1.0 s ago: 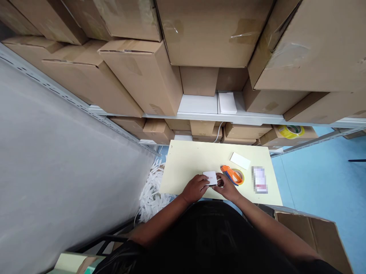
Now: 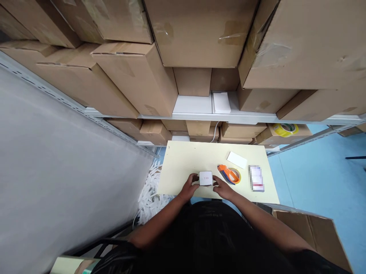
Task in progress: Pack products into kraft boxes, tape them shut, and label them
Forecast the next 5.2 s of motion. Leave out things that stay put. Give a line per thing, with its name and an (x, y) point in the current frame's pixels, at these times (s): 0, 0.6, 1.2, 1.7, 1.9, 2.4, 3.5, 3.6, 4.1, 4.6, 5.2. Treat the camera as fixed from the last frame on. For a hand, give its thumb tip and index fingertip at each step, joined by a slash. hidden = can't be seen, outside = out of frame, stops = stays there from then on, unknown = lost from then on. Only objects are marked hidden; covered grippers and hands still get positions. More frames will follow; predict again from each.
green and white product box: (206, 178) (204, 178) (191, 166) (174, 147) (174, 145) stops
left hand: (199, 186)/(199, 176) (204, 188)/(201, 176) (191, 175)/(189, 166) (174, 155)/(173, 146) (174, 154)/(173, 145) (172, 158)/(169, 151) outside/(165, 271) outside outside outside outside
right hand: (214, 188)/(210, 177) (212, 188)/(208, 178) (198, 177)/(194, 168) (179, 158)/(178, 151) (179, 156)/(178, 149) (188, 162)/(189, 156) unknown

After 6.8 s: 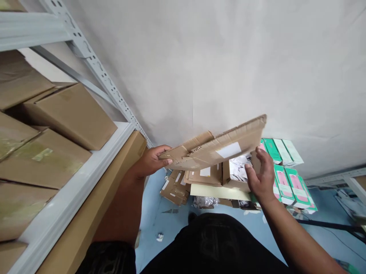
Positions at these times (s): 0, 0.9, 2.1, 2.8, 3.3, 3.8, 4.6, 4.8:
kraft box with white label: (216, 148) outside outside outside outside outside outside outside
left hand: (172, 160)/(173, 154) (349, 224)/(331, 206) outside outside outside outside outside outside
right hand: (246, 165)/(257, 150) outside outside outside outside outside outside outside

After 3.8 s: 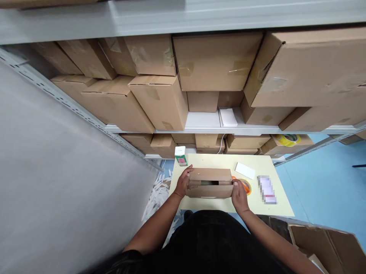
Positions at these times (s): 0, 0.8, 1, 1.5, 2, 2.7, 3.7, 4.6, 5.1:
orange and blue tape dispenser: (243, 185) (243, 185) (243, 185) (240, 184) (239, 181) (213, 178) (212, 179) (214, 180) (215, 182)
left hand: (189, 173)/(193, 170) (196, 179)/(197, 175) (194, 179)/(199, 176) (197, 179)/(200, 177) (199, 180)/(201, 180) (197, 172)/(200, 173) (194, 174)/(192, 178) (187, 181)/(186, 179) (203, 198)/(199, 175)
right hand: (235, 182)/(231, 182) (229, 180)/(228, 178) (238, 181)/(233, 183) (238, 191)/(239, 191) (241, 183)/(240, 185) (213, 180)/(217, 180) (212, 181)/(219, 182) (215, 182)/(223, 182) (215, 183)/(225, 183)

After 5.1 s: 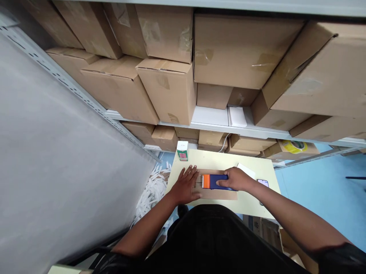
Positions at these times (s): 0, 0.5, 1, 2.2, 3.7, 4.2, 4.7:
orange and blue tape dispenser: (217, 182) (219, 180) (248, 183) (248, 199) (250, 193) stops
left hand: (202, 197)/(200, 173) (200, 197)/(202, 172) (200, 196)/(202, 171) (202, 191)/(203, 171) (192, 181)/(194, 183) (193, 172)/(198, 173) (193, 179)/(195, 179)
right hand: (217, 184)/(227, 184) (217, 181)/(226, 182) (248, 183)/(257, 186) (249, 192)/(253, 202) (234, 187)/(230, 191) (238, 178)/(231, 179) (239, 185)/(232, 183)

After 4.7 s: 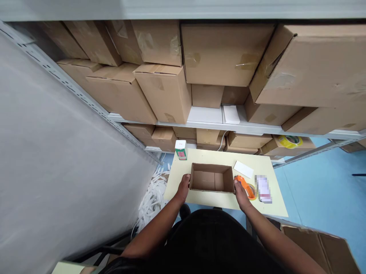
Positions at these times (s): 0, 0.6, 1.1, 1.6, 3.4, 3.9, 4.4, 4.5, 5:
kraft box with white label: (212, 178) (208, 178) (211, 178) (208, 183) outside outside outside outside outside
left hand: (190, 175)/(193, 176) (188, 183)/(192, 180) (193, 185)/(194, 184) (185, 204)/(187, 196) unknown
right hand: (235, 180)/(229, 179) (230, 185)/(229, 183) (229, 185)/(230, 184) (227, 183)/(226, 179) outside outside unknown

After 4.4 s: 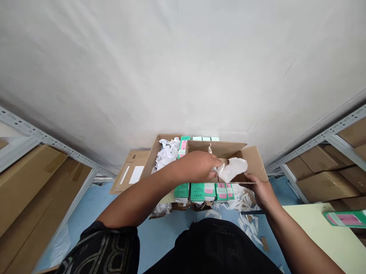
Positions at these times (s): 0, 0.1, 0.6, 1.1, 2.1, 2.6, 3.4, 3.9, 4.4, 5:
green and white product box: (347, 219) (347, 219) (347, 219) (347, 219) (347, 219) (347, 219) (344, 201) (353, 200) outside (360, 265)
kraft box with white label: (229, 164) (229, 163) (242, 167) (285, 192) outside outside outside stops
crumpled white paper: (232, 168) (227, 172) (223, 171) (265, 191) outside outside outside outside hidden hidden
left hand: (219, 175)/(220, 174) (222, 177)/(226, 168) (207, 161)/(204, 144) (250, 180)/(252, 169) (355, 248)/(356, 244) (357, 234)/(350, 235) (357, 210)/(349, 198) (351, 186)/(342, 182) outside (357, 243)/(348, 243)

